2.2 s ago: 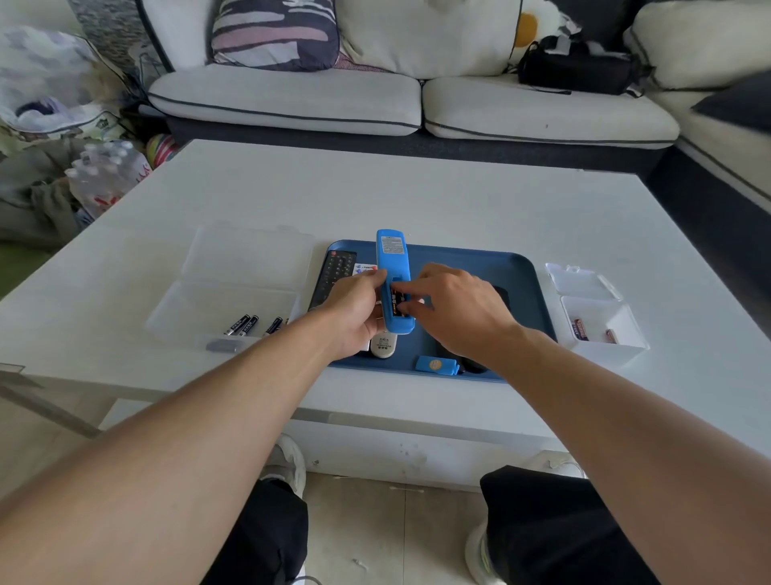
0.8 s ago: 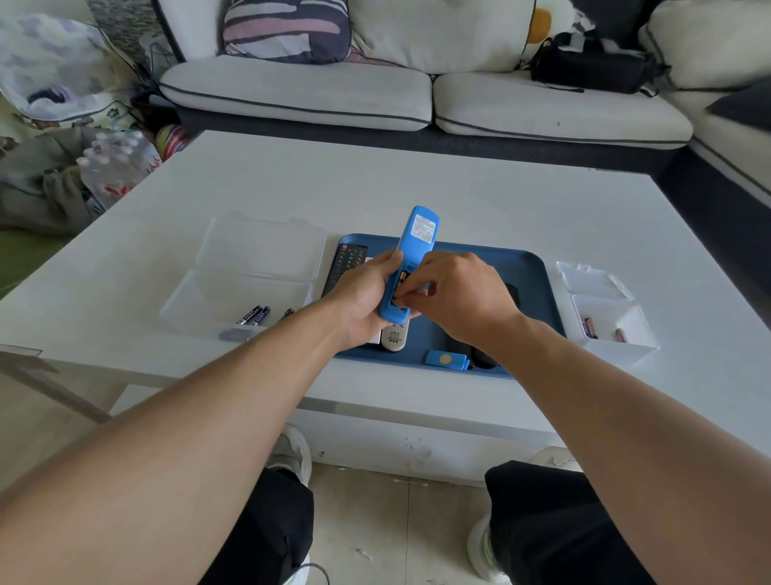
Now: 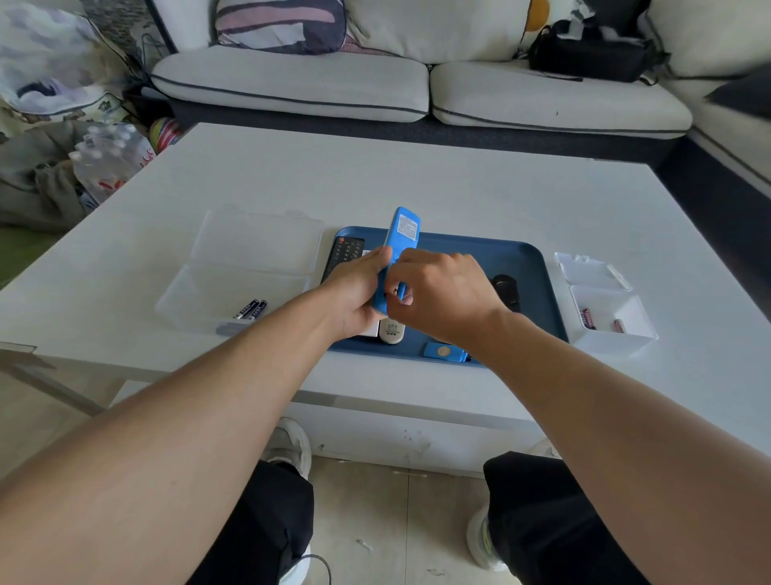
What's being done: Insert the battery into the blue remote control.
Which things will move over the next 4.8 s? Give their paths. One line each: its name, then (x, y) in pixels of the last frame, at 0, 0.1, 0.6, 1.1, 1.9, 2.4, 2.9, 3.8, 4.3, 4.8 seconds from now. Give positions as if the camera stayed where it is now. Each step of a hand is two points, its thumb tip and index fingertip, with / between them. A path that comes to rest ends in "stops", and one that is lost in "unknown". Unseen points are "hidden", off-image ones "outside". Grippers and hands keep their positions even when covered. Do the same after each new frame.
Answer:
blue remote control with white face: (396, 253) (401, 265) (393, 241) (397, 249) (396, 244) (404, 233) (409, 215) (393, 213) (392, 221) (411, 226)
black and gold battery: (399, 268) (398, 268) (397, 267) (399, 265) (402, 277) (419, 273) (413, 257) (396, 252) (396, 258) hidden
black and gold battery: (392, 270) (392, 269) (390, 267) (393, 267) (395, 275) (413, 274) hidden hidden hidden hidden
left hand: (396, 262)/(408, 265) (401, 281)/(409, 276) (374, 239)/(398, 244) (383, 246)/(404, 251) (380, 242)/(401, 244) (397, 238)/(408, 227) (404, 221)/(404, 202) (385, 218)/(387, 199) (378, 217)/(383, 203) (405, 231)/(410, 215)
right hand: (396, 296)/(394, 294) (405, 285)/(392, 283) (394, 282)/(392, 272) (395, 284)/(392, 283) (403, 258)/(391, 257) (414, 247)/(415, 252) (404, 246)/(403, 259) (396, 250)/(392, 257) (390, 246)/(393, 255) (398, 248)/(397, 259)

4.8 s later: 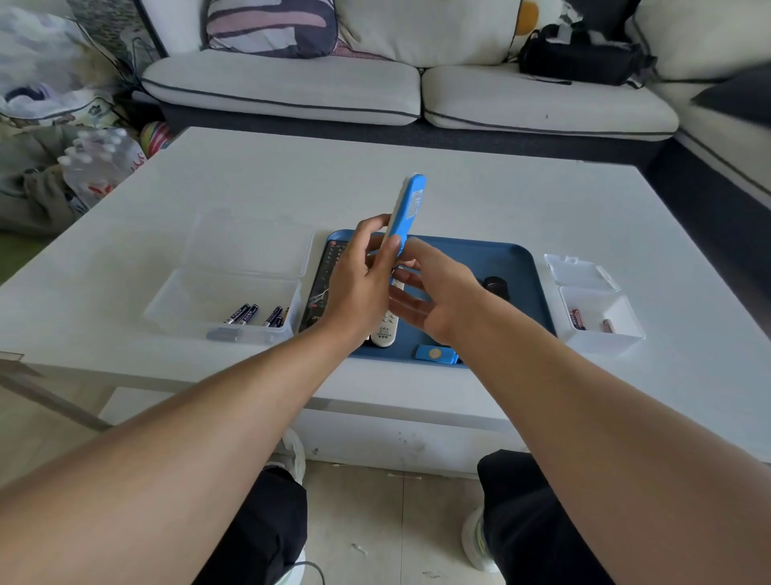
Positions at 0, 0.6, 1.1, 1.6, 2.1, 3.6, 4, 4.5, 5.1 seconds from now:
blue remote control with white face: (400, 229) (377, 238) (390, 254) (394, 266) (391, 270) (456, 278) (445, 281) (431, 293) (415, 302)
black and gold battery: hidden (378, 272) (382, 287) hidden hidden hidden hidden (600, 324) (600, 324)
left hand: (394, 235)/(399, 219) (366, 225)/(382, 232) (375, 244)/(401, 254) (389, 257)/(405, 273) (386, 260)/(402, 280) (435, 266)/(452, 276) (427, 269)/(439, 273) (416, 282)/(423, 288) (346, 261)/(355, 263)
right hand: (387, 252)/(387, 262) (409, 245)/(413, 242) (408, 263)/(381, 275) (381, 298)/(375, 298) (385, 307)/(381, 303) (604, 311)/(594, 301) (544, 282)/(536, 278) (422, 323)/(428, 300) (406, 347)/(414, 328)

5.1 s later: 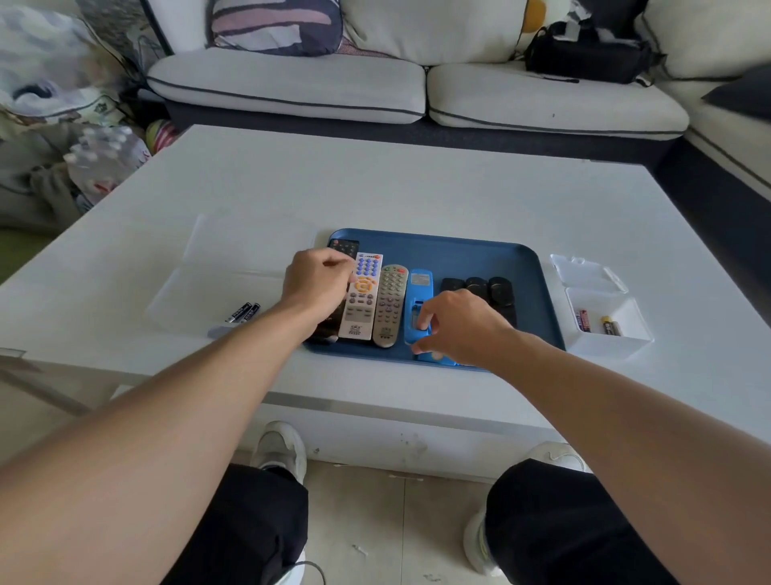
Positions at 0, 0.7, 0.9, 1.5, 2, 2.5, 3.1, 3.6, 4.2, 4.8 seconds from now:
blue remote control with white face: (418, 303) (385, 293) (385, 293) (385, 293) (385, 293) (385, 293) (422, 308) (431, 305) (434, 249) (418, 251)
black and silver battery: hidden hidden hidden hidden hidden (349, 238) (446, 299) (447, 306) (428, 255) (414, 277)
left hand: (348, 261)/(358, 262) (260, 300)/(265, 301) (261, 310)/(267, 297) (210, 305)/(228, 292) (201, 295)/(221, 284) (289, 258)/(302, 255) (419, 322)/(403, 299) (438, 330)/(408, 310) (412, 251)/(422, 266) (405, 245)/(433, 260)
right hand: (409, 348)/(417, 329) (321, 298)/(320, 299) (300, 289)/(295, 291) (279, 310)/(266, 320) (244, 298)/(229, 295) (350, 233)/(337, 229) (456, 285)/(453, 290) (458, 292)/(447, 295) (429, 256)/(437, 252) (420, 274)/(418, 259)

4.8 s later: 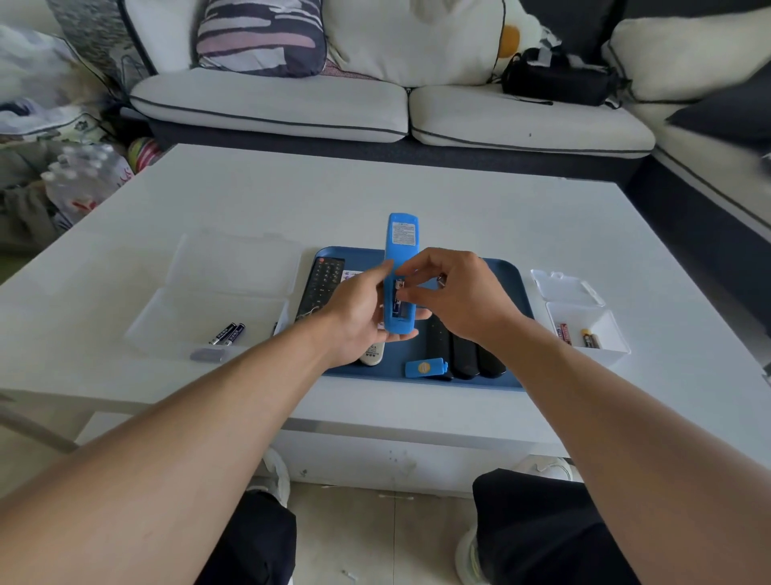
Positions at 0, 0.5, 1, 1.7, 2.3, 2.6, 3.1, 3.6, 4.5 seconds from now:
blue remote control with white face: (401, 271) (382, 273) (370, 274) (364, 275) (364, 271) (351, 264) (376, 277) (376, 277) (361, 268)
blue battery cover: (425, 368) (425, 368) (425, 368) (425, 368) (425, 368) (425, 368) (425, 368) (425, 368) (398, 321)
black and silver battery: (399, 296) (387, 299) (379, 301) (380, 301) (387, 296) (378, 290) (385, 308) (381, 305) (359, 296)
black and silver battery: hidden hidden (427, 264) (406, 275) (398, 281) (384, 285) (393, 305) (388, 304) (366, 296)
left hand: (389, 264)/(417, 278) (387, 275)/(406, 277) (375, 282)/(389, 279) (374, 284)/(384, 276) (383, 280)/(384, 272) (375, 277)/(373, 269) (392, 292)/(398, 279) (388, 293)/(393, 283) (357, 262)/(371, 276)
right hand: (404, 292)/(402, 278) (405, 266)/(419, 257) (411, 270)/(416, 268) (406, 279)/(406, 264) (394, 287)/(410, 284) (389, 283)/(388, 280) (386, 327)/(411, 311) (410, 352)/(423, 340) (399, 323)/(403, 319)

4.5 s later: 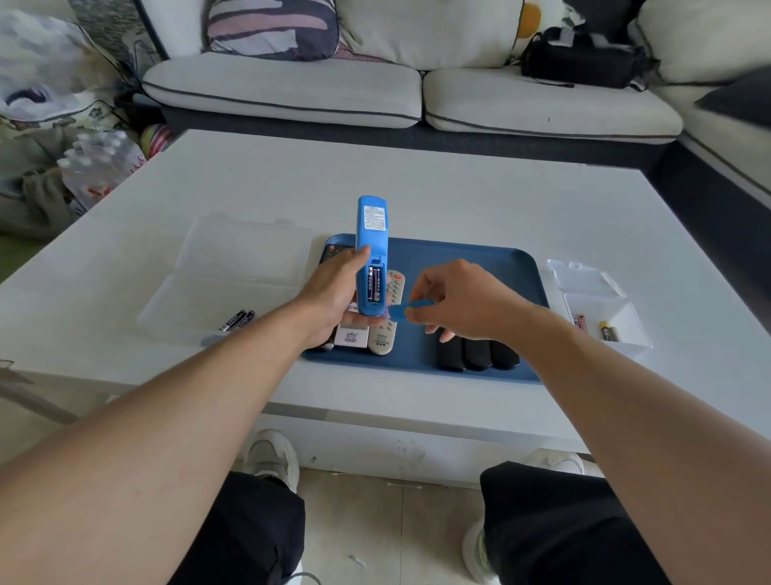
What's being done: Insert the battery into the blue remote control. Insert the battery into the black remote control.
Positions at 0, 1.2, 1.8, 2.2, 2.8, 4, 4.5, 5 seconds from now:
blue remote control with white face: (372, 255) (404, 263) (392, 259) (383, 284) (413, 285) (416, 313) stops
blue battery cover: (410, 310) (405, 294) (393, 286) hidden hidden hidden hidden hidden
slim black remote control: (449, 352) (449, 352) (449, 352) (449, 352) (449, 352) (449, 352) (449, 352) (423, 308)
left hand: (368, 249)/(383, 264) (408, 259)/(424, 270) (392, 250)/(404, 268) (377, 275)/(396, 280) (384, 276)/(410, 279) (398, 318)/(403, 288) (418, 339)/(415, 307) (413, 339)/(419, 301)
right hand: (410, 312)/(415, 309) (398, 293)/(427, 254) (406, 277)/(421, 268) (386, 339)/(387, 293) (388, 306)/(421, 298) (441, 313)/(439, 313) (440, 334)/(436, 321) (435, 332)/(446, 310)

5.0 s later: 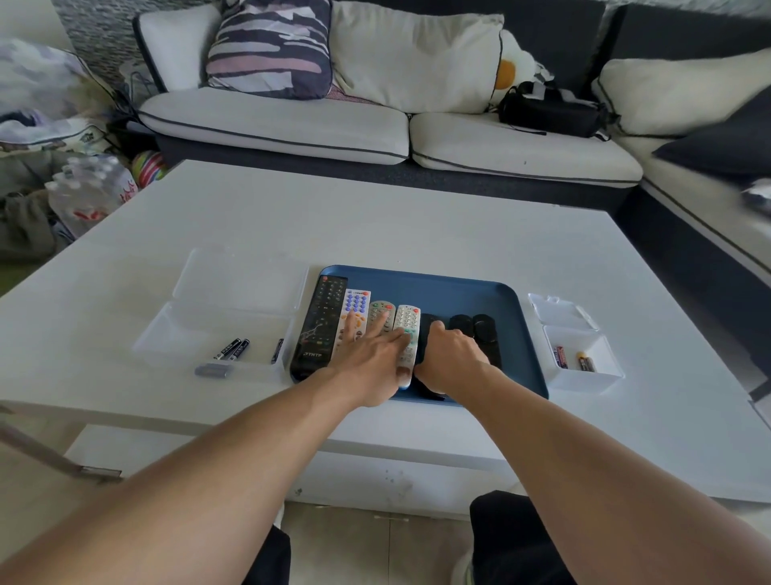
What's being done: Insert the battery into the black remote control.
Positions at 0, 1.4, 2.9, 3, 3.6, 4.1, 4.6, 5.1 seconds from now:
blue remote control with white face: (406, 343) (417, 367) stops
slim black remote control: (428, 345) (395, 288) (415, 310) (426, 312) (461, 321) (421, 322) (425, 333) (429, 325)
black battery cover: hidden (435, 304) (417, 413) (419, 417) (429, 420) stops
blue and silver battery: hidden hidden (393, 328) (395, 329) (406, 334) (394, 336) (401, 351) (408, 342)
left hand: (404, 368)/(409, 331) (396, 295)/(391, 288) (392, 293)/(397, 298) (393, 292)/(402, 298) (406, 294)/(421, 305) (392, 297)/(407, 310) (398, 300)/(415, 316) (400, 296)/(412, 313)
right hand: (425, 362)/(436, 341) (418, 294)/(420, 304) (415, 434)/(427, 414) (413, 440)/(428, 421) (417, 338)/(415, 311) (403, 343)/(394, 317) (395, 332)/(405, 325) (404, 320)/(408, 328)

